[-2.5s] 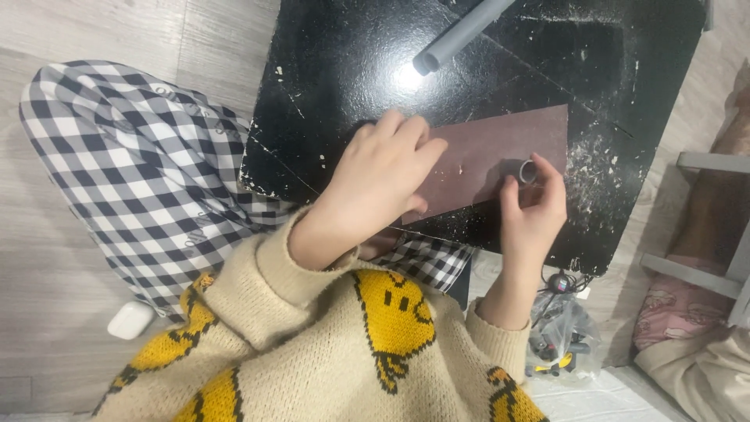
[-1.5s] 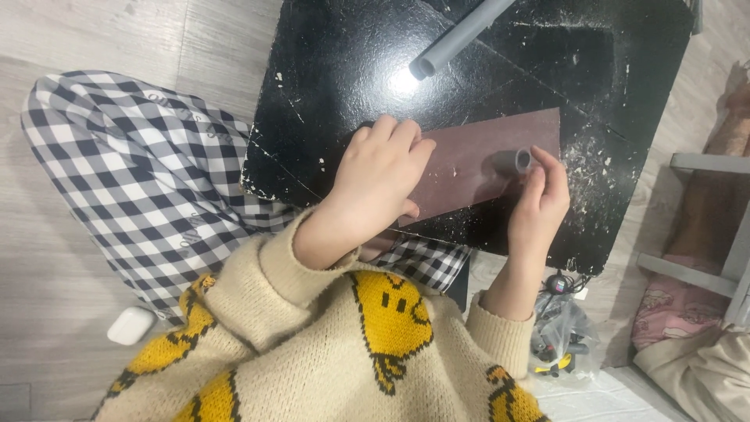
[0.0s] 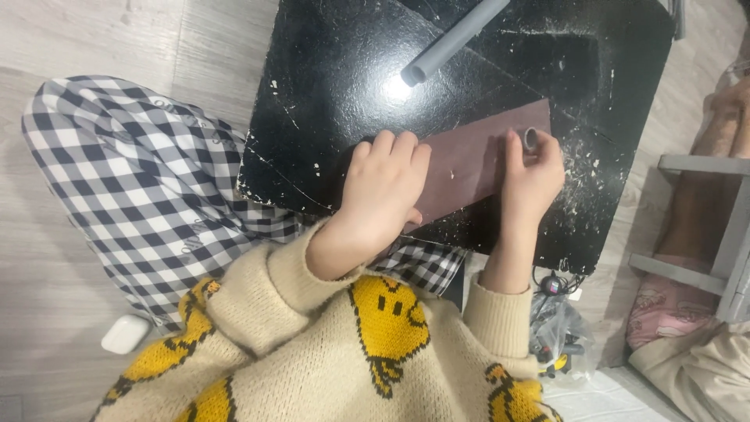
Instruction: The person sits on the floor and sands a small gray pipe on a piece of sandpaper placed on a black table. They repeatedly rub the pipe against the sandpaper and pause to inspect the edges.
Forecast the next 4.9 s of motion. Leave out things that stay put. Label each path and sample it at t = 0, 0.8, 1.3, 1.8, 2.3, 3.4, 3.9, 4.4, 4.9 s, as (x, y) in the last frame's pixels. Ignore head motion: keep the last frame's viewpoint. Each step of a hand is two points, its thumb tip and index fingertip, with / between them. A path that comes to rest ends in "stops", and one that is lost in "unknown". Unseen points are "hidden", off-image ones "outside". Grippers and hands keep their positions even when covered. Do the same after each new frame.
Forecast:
short gray pipe piece: (531, 140) (469, 147) (537, 127) (479, 159) (539, 155) (477, 168) (420, 195) (445, 172) (539, 157)
right hand: (510, 135)/(526, 134) (444, 146)/(463, 139) (513, 121)/(532, 117) (476, 143)/(482, 149) (518, 145)/(539, 147) (443, 163)/(465, 161) (397, 201)/(417, 182) (423, 167)/(442, 164) (516, 149)/(535, 152)

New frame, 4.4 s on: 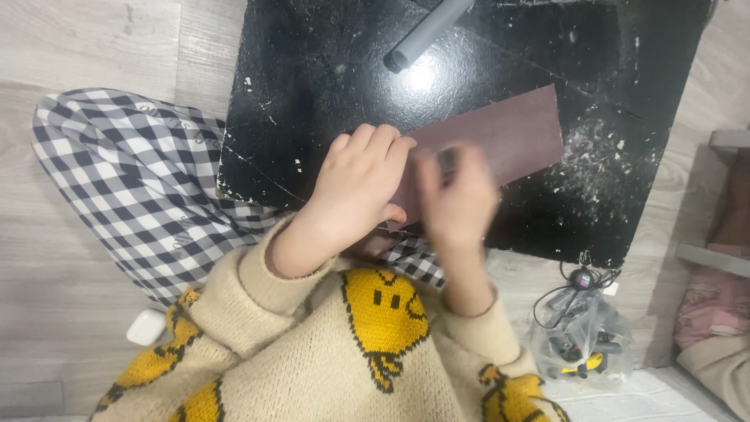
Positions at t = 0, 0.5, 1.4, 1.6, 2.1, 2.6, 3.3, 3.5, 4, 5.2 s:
short gray pipe piece: (445, 159) (551, 138) (409, 180) (466, 173) (419, 190) (448, 150) (410, 180) (501, 165) (428, 191) (421, 204)
left hand: (393, 218)/(409, 145) (392, 214)/(407, 144) (401, 203)/(398, 142) (393, 217)/(404, 141) (396, 210)/(402, 139) (392, 217)/(402, 141) stops
right hand: (422, 155)/(442, 152) (526, 131)/(546, 134) (390, 173)/(405, 165) (437, 174)/(462, 163) (394, 190)/(416, 176) (423, 144)/(442, 140) (387, 180)/(406, 167) (472, 157)/(498, 153) (403, 190)/(425, 179) (394, 203)/(416, 189)

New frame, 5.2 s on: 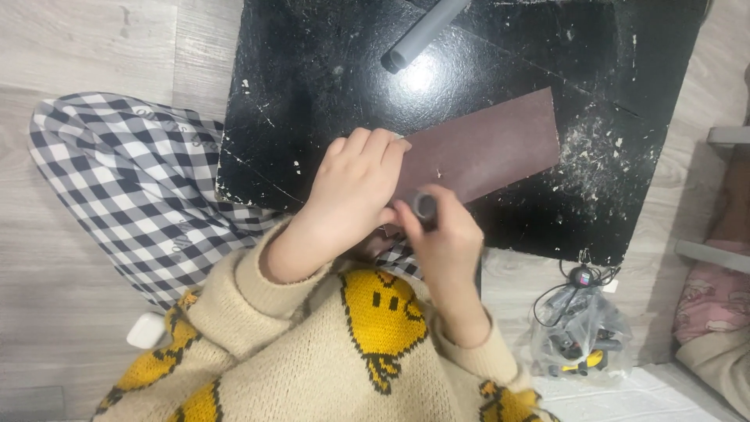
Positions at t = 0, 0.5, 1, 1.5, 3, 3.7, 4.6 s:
short gray pipe piece: (423, 206) (468, 138) (548, 138) (539, 160) (554, 137) (520, 179) (414, 209)
right hand: (397, 205)/(419, 191) (440, 132)/(462, 129) (521, 130)/(545, 131) (515, 154)/(537, 151) (532, 127)/(556, 128) (504, 178)/(534, 166) (410, 224)/(424, 208)

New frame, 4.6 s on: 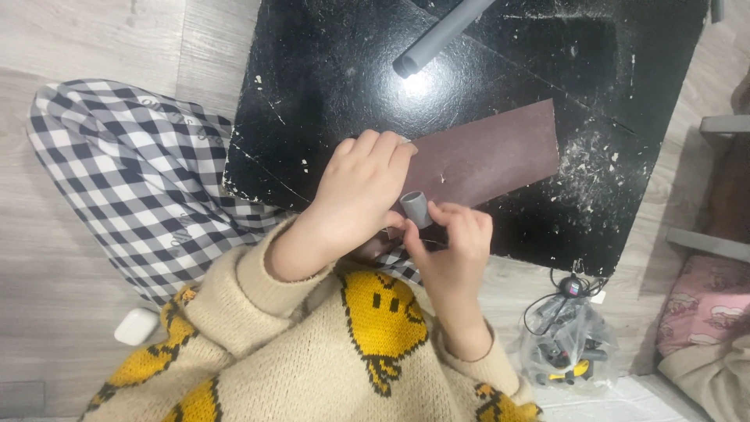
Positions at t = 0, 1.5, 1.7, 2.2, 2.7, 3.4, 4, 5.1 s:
short gray pipe piece: (417, 209) (544, 190) (542, 178) (433, 211) (432, 186) (420, 209) (463, 163) (539, 128)
right hand: (413, 223)/(428, 209) (525, 193)/(551, 179) (519, 182)/(543, 170) (411, 223)/(432, 200) (405, 197)/(427, 176) (395, 218)/(418, 197) (432, 166)/(458, 158) (513, 127)/(539, 122)

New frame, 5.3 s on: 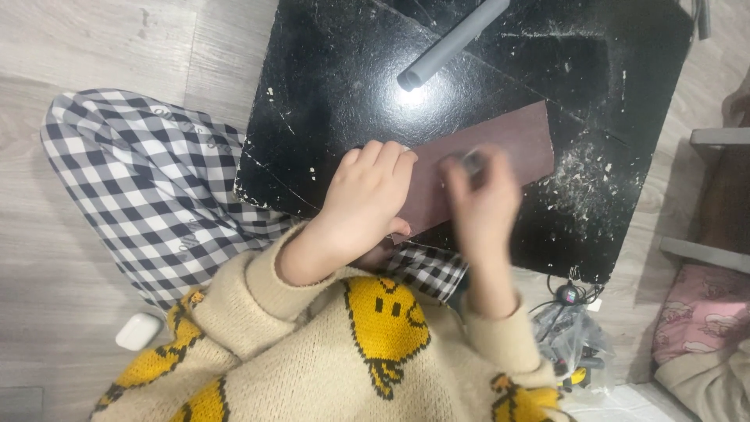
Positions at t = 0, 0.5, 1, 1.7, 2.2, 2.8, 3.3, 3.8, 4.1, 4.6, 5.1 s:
short gray pipe piece: (471, 163) (528, 129) (492, 143) (542, 19) (489, 107) (431, 203) (546, 157) (597, 177) (597, 184) (580, 206) (582, 188)
left hand: (397, 233)/(411, 159) (402, 229)/(412, 159) (413, 216)/(417, 149) (436, 247)/(498, 210) (504, 287)/(528, 266) (424, 342)/(464, 310) (429, 337)/(473, 307) (409, 345)/(474, 305) (416, 345)/(474, 306) (422, 344)/(474, 306) (423, 342)/(476, 302)
right hand: (446, 163)/(466, 157) (499, 131)/(528, 125) (461, 153)/(488, 138) (520, 32)/outside unknown

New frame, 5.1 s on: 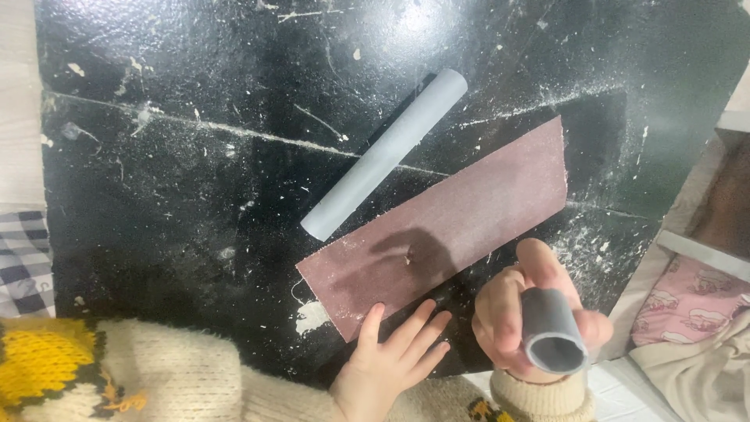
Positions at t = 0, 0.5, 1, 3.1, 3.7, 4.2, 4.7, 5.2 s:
short gray pipe piece: (552, 332) (459, 236) (450, 238) (387, 284) hidden hidden (515, 189) hidden
left hand: (397, 371)/(449, 340) (398, 370)/(450, 339) (403, 369)/(450, 338) (375, 371)/(440, 337) (392, 348)/(427, 317) (380, 330)/(404, 320) (370, 365)/(434, 337) (379, 354)/(429, 330)
right hand: (573, 332)/(548, 290) (441, 242)/(470, 210) (424, 245)/(448, 209) (468, 234)/(473, 260) (439, 205)/(445, 227) (363, 276)/(402, 290) (480, 162)/(483, 183) (426, 201)/(434, 224)

